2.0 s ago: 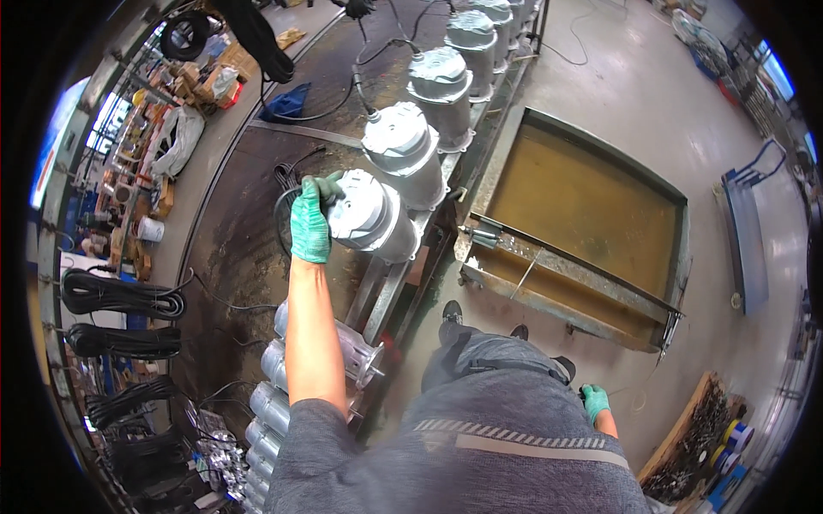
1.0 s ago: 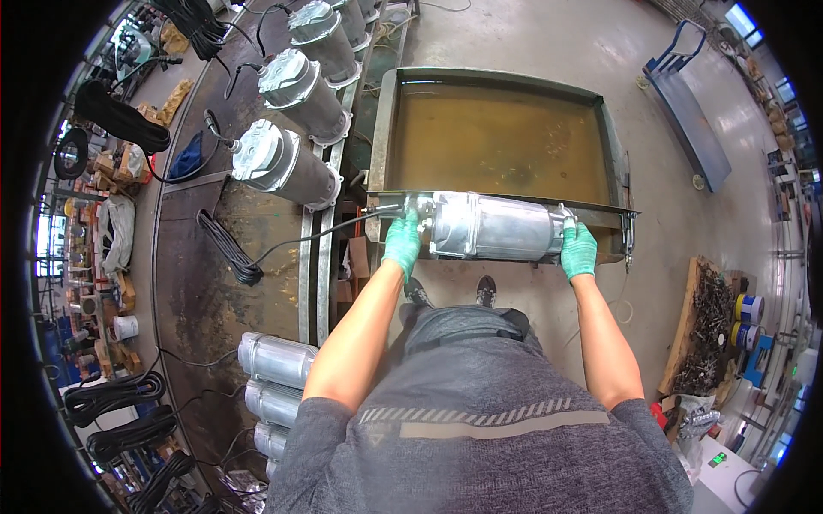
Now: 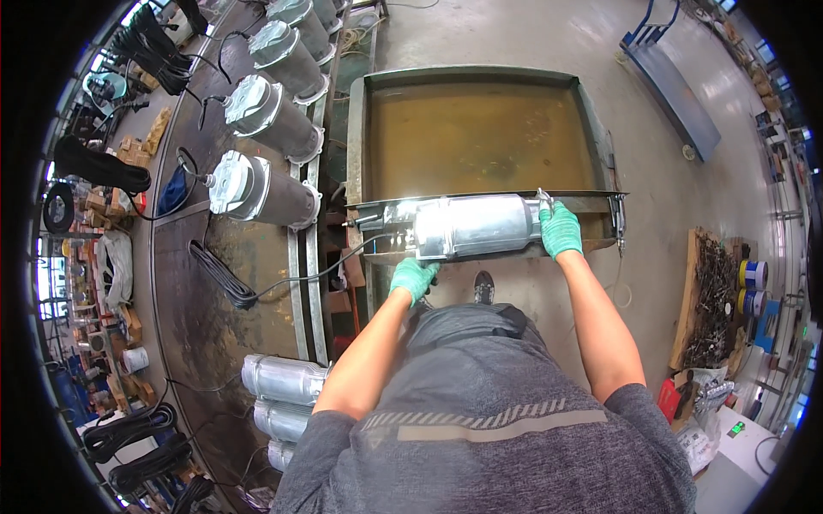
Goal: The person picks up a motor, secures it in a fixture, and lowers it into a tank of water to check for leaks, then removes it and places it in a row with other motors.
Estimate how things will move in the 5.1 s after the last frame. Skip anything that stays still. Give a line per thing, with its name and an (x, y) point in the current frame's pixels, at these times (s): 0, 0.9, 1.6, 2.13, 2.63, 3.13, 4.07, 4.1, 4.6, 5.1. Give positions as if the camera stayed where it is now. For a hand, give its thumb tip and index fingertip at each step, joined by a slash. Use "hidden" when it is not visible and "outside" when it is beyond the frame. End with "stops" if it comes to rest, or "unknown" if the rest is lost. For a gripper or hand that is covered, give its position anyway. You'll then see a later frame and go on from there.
metal air nozzle with clear hose: (617, 221) (615, 219) (559, 224) (552, 224) hidden hidden hidden hidden hidden hidden
left hand: (436, 264)/(433, 276) (427, 239)/(411, 206) (430, 241)/(413, 207) (437, 240)/(417, 206) stops
right hand: (544, 201)/(550, 210) (606, 231)/(618, 229) (560, 224)/(556, 213) (555, 231)/(558, 224) (549, 218)/(564, 217) (554, 221)/(553, 199) (545, 219)/(548, 199) (545, 217)/(549, 196) (543, 220)/(545, 202) (555, 228)/(557, 217)

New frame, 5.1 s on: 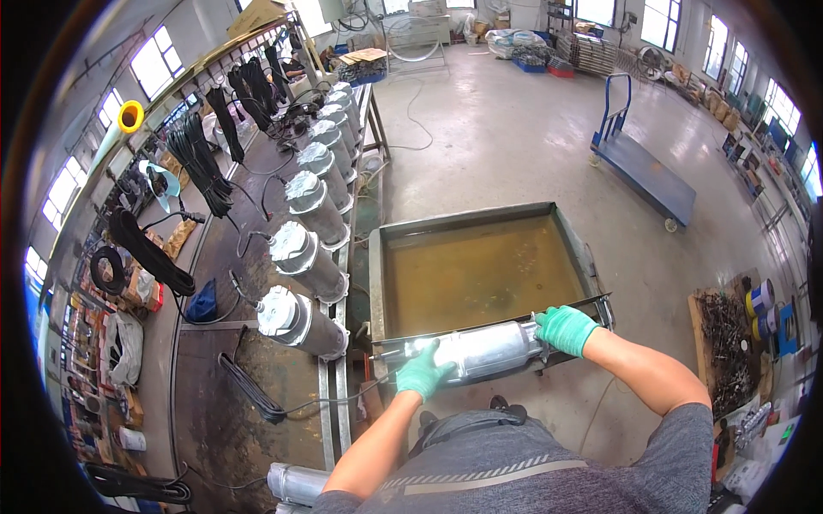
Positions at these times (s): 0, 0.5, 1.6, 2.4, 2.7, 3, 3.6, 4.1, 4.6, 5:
metal air nozzle with clear hose: hidden hidden (572, 339) (575, 314) (550, 335) (541, 334) (541, 335) (539, 332) (540, 332) (574, 323)
left hand: (455, 366)/(434, 342) (453, 366)/(431, 339) (437, 371)/(422, 344) (441, 368)/(424, 340) (447, 366)/(430, 340) (448, 368)/(431, 342) (452, 370)/(434, 343) (449, 367)/(432, 339) (450, 371)/(432, 344) (444, 367)/(429, 339)
right hand: (548, 340)/(549, 331) (539, 347)/(529, 331) (566, 336)/(574, 324) (568, 311)/(572, 305) (545, 337)/(550, 325) (543, 339)/(548, 327) stops

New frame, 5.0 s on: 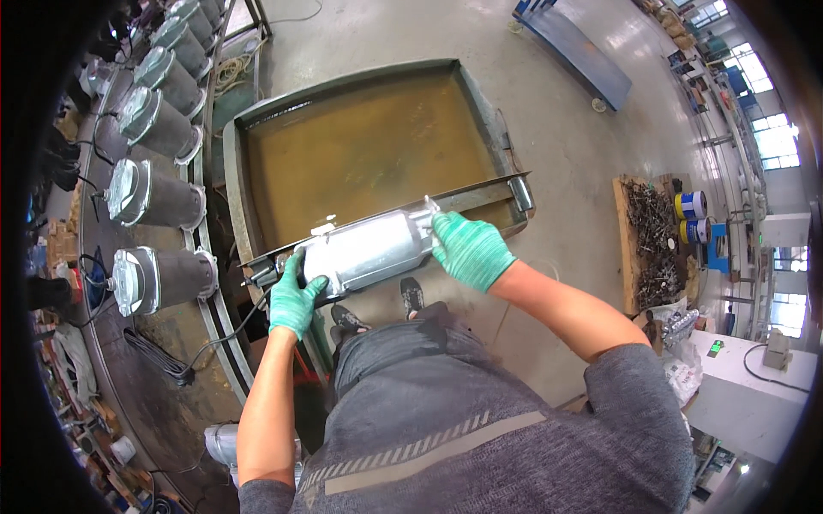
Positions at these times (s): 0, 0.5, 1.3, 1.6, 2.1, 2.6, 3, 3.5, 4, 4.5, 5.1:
metal air nozzle with clear hose: (482, 211) (522, 196) (522, 204) stops
left hand: (323, 280)/(299, 248) (315, 280)/(293, 249) (306, 272)/(283, 258) (243, 280)/(246, 280) (256, 275)/(258, 280) (282, 285)/(286, 283) (290, 272)/(298, 276) (300, 279)/(300, 264) (302, 283)/(292, 258) (301, 285)/(299, 264) (303, 283)/(289, 258)
right hand: (435, 243)/(440, 226) (526, 199)/(531, 190) (442, 250)/(442, 197) (427, 220)/(430, 196) (436, 217)/(432, 205) (444, 213)/(438, 201) stops

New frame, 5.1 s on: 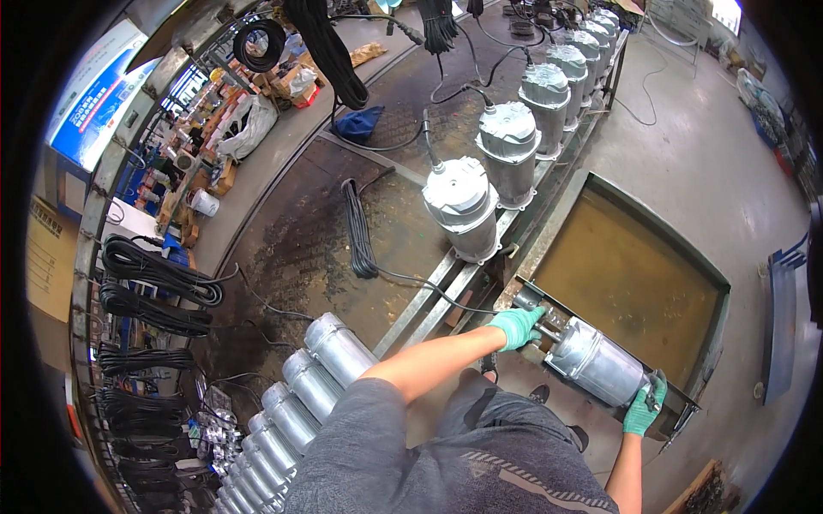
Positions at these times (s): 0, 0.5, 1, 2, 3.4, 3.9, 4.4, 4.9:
metal air nozzle with clear hose: (678, 424) (678, 424) (678, 424) (678, 430) (512, 326) stops
left hand: (534, 331)/(544, 306) (555, 316)/(542, 336) (535, 342)/(531, 325) (520, 318)/(519, 302) (520, 299)/(519, 310) (525, 305)/(521, 319) stops
right hand: (648, 387)/(650, 378) (648, 389)/(651, 379) (646, 388)/(648, 380) (670, 442)/(677, 448) (637, 390)/(650, 376) (643, 390)/(646, 380) stops

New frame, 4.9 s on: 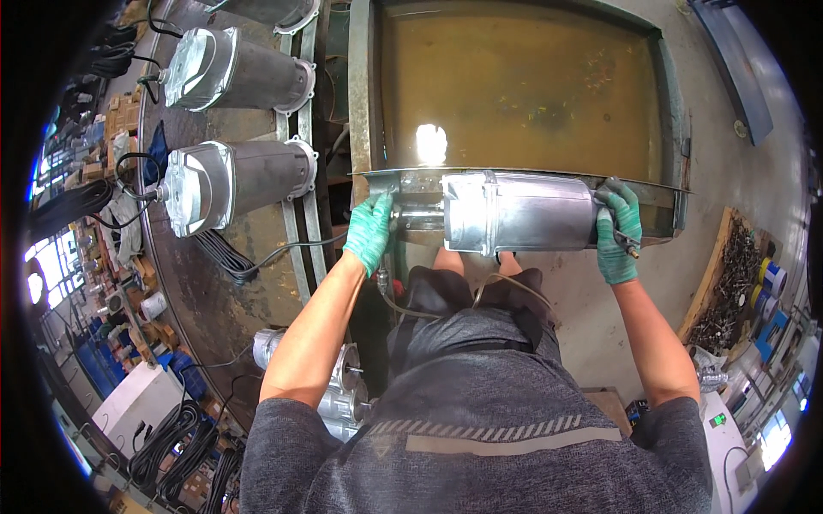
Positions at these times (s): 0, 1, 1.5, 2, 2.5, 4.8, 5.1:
silver motor with black power cord: (521, 212) (645, 287) (645, 287) (536, 226) (529, 220) (515, 105) (515, 105)
metal air nozzle with clear hose: (390, 231) (614, 300) (676, 235) (683, 216) (688, 237) hidden hidden
left hand: (389, 193)/(393, 209) (684, 248)/(670, 222) (453, 197)/(444, 171) (310, 253)/(301, 244) (347, 269)/(332, 264) (421, 130)/(412, 146) (422, 129)/(412, 145)
right hand: (607, 212)/(600, 196) (613, 318)/(636, 279) (666, 254)/(667, 257) (678, 229)/(684, 223) (615, 239)/(603, 227) (589, 116)/(588, 107) (589, 113)/(588, 105)

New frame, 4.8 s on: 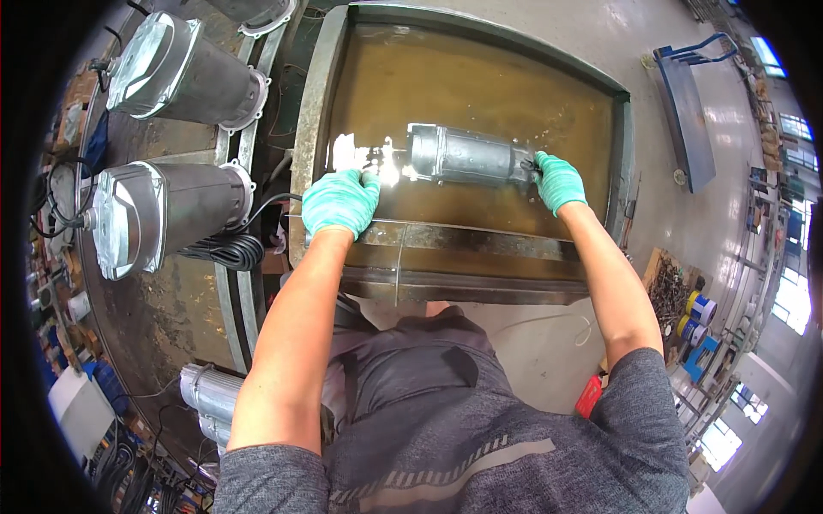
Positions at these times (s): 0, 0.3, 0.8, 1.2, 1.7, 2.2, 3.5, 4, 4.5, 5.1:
right hand: (539, 173)/(540, 163) (540, 169)/(541, 161) (539, 169)/(540, 162) (545, 169)/(540, 162) (539, 171)/(541, 159) (565, 200)/(567, 190) (567, 194)/(569, 199) stops

